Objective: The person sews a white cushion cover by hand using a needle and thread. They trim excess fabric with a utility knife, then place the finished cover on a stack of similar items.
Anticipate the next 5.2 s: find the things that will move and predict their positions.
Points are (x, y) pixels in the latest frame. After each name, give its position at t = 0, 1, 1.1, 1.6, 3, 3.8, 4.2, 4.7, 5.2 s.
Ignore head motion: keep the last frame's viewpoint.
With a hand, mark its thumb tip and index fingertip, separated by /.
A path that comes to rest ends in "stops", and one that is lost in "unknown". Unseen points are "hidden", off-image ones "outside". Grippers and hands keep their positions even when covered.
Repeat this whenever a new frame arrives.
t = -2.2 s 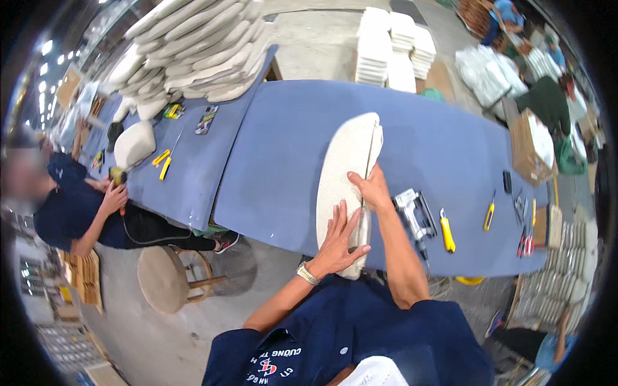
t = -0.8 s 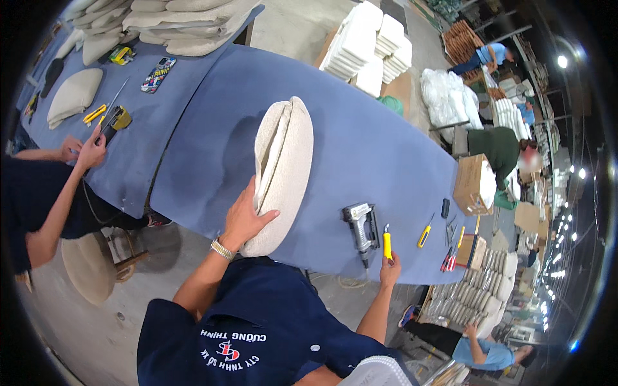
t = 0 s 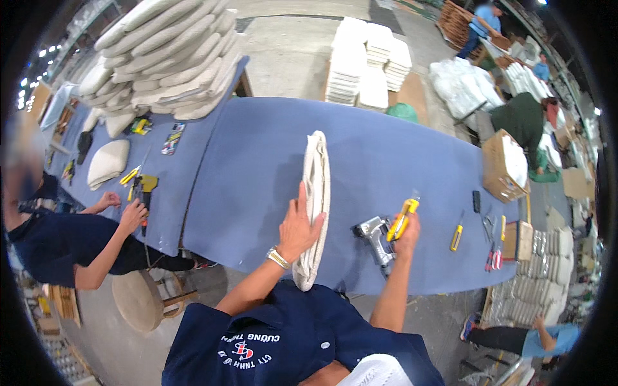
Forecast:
yellow utility knife: (403, 218) (325, 159) (325, 157) (325, 152) (317, 197) (319, 241) (328, 219) (328, 214) (317, 244)
narrow off-white fabric strip: hidden hidden hidden hidden hidden (303, 185) (306, 195) (308, 197) (301, 205)
left hand: (324, 217)/(300, 183) (316, 152)/(313, 156) (316, 152)/(313, 156) (318, 149)/(314, 152) (309, 138)/(315, 132) (304, 151)/(304, 156) (318, 199)/(306, 199) (313, 194)/(306, 197) (298, 196)/(293, 202)
right hand: (412, 213)/(405, 208) (332, 160)/(331, 168) (330, 159)/(331, 167) (328, 153)/(334, 158) (328, 201)/(338, 206) (325, 237)/(334, 242) (329, 211)/(337, 215) (325, 214)/(334, 216) (316, 254)/(326, 254)

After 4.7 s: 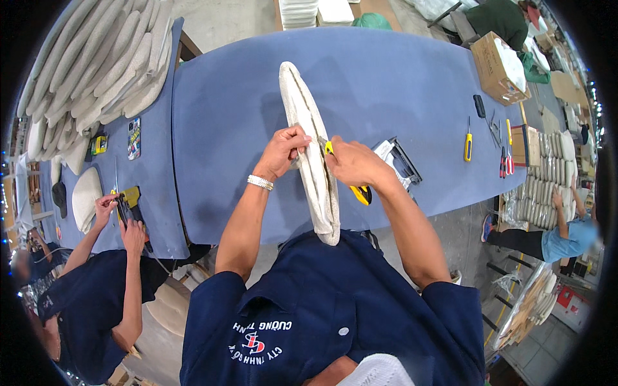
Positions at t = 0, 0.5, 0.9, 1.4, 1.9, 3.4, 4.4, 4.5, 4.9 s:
yellow utility knife: (349, 173) (350, 221) (347, 224) (348, 204) (345, 205) (354, 231) (356, 240) (357, 243) (358, 254)
narrow off-white fabric strip: (303, 143) (299, 156) (304, 186) (303, 169) (303, 155) (298, 179) (306, 180) stops
left hand: (308, 138)/(300, 144) (293, 147)/(289, 156) (305, 165)/(302, 179) (310, 145)/(299, 164) (317, 146)/(300, 163) (320, 181)/(308, 193) (314, 178)/(316, 196) stops
right hand: (330, 158)/(339, 156) (334, 207)/(344, 201) (334, 210)/(342, 205) (335, 188)/(343, 185) (335, 190)/(342, 185) (342, 215)/(351, 211) (339, 227)/(351, 223) (340, 231)/(352, 228) (343, 248)/(353, 242)

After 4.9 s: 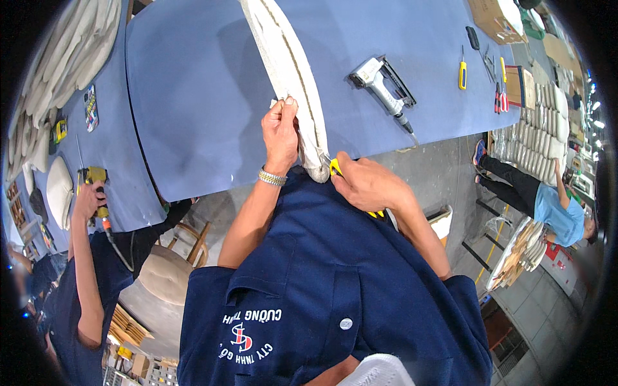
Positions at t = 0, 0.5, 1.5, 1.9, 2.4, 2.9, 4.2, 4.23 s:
off-white fabric-covered cushion: (290, 79) (290, 80) (235, 96) stops
yellow utility knife: (353, 185) (353, 188) (405, 61) stops
narrow off-white fabric strip: (283, 101) (266, 86) (195, 176) (333, 159) (322, 152) (259, 234) (429, 150) (439, 148)
left hand: (290, 98)/(293, 118) (264, 93)/(275, 96) (204, 179)/(210, 173) (339, 171)/(333, 171) (315, 191)/(312, 181) (265, 244)/(262, 237) (349, 147)/(345, 132) (356, 143)/(352, 129)
right hand: (336, 178)/(347, 171) (333, 181)/(344, 171) (312, 138)/(302, 126) (317, 168)/(300, 157) (335, 135)/(323, 132) (270, 243)/(265, 242) (425, 153)/(418, 158) (437, 148)/(429, 153)

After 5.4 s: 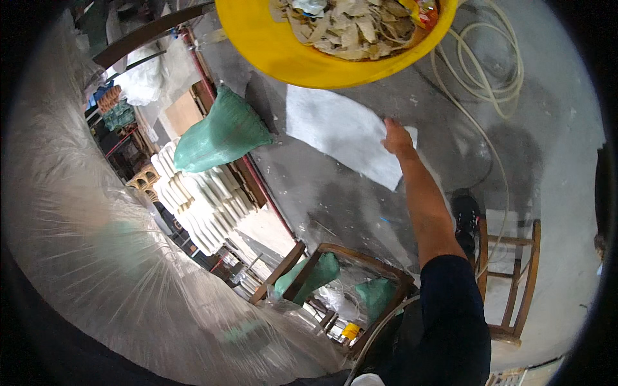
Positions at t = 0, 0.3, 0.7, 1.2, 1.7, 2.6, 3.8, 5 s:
off-white fabric-covered cushion: (302, 361) (302, 361) (302, 361) (302, 361) (302, 360) (311, 346) (286, 379) (270, 352)
white padding sheet: (345, 133) (367, 158) (251, 225) (143, 287) hidden hidden hidden hidden
left hand: (301, 375)/(220, 353) outside/(230, 371) outside/(256, 379) outside (301, 372)/(294, 366) (288, 350)/(280, 340) outside/(287, 384) (303, 378)/(293, 370)
right hand: (383, 140)/(387, 124) (430, 187)/(436, 175) (424, 198)/(427, 182) (512, 277)/(519, 256) (355, 366)/(372, 365) (293, 349)/(283, 338) outside/(268, 382) (281, 376)/(268, 366)

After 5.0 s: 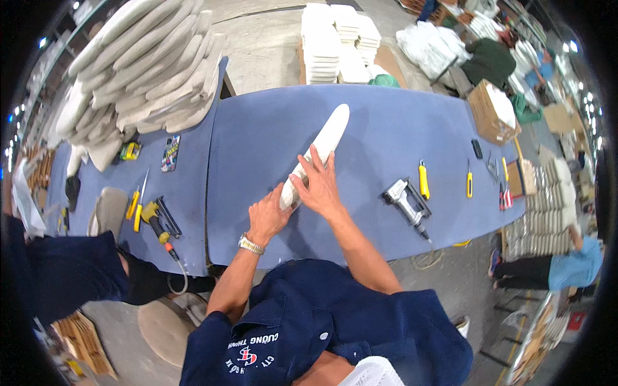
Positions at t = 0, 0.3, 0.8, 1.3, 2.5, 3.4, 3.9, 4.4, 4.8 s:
off-white fabric-covered cushion: (315, 156) (317, 170) (313, 172) (355, 146) (328, 138) (358, 169) stops
left hand: (295, 210)/(281, 187) (307, 224)/(287, 200) (302, 226)/(282, 203) (328, 227)/(314, 195) outside (266, 237)/(273, 254) (268, 234)/(276, 253) (268, 234)/(275, 254) (261, 233)/(267, 252)
right hand: (295, 177)/(307, 155) (314, 153)/(324, 133) (336, 110)/(326, 124) (411, 63)/(393, 73) (331, 78)/(334, 91) (376, 95)/(375, 87) (384, 84)/(381, 78) (406, 80)/(403, 75) (381, 74)/(375, 66)

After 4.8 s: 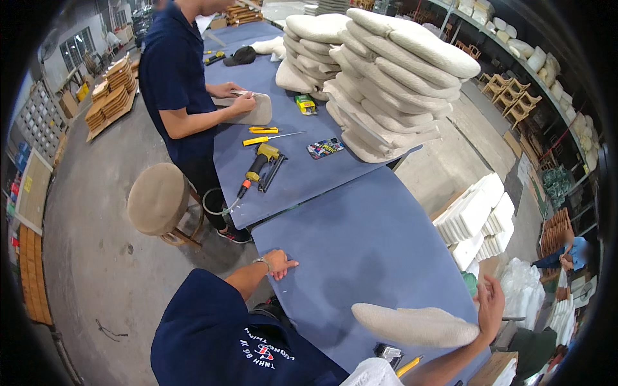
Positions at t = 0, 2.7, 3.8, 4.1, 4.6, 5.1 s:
right hand: (480, 285)/(483, 276) (450, 244)/(455, 227) (459, 260)/(465, 241) (458, 257)/(464, 240) (454, 253)/(460, 236) (447, 254)/(453, 236)

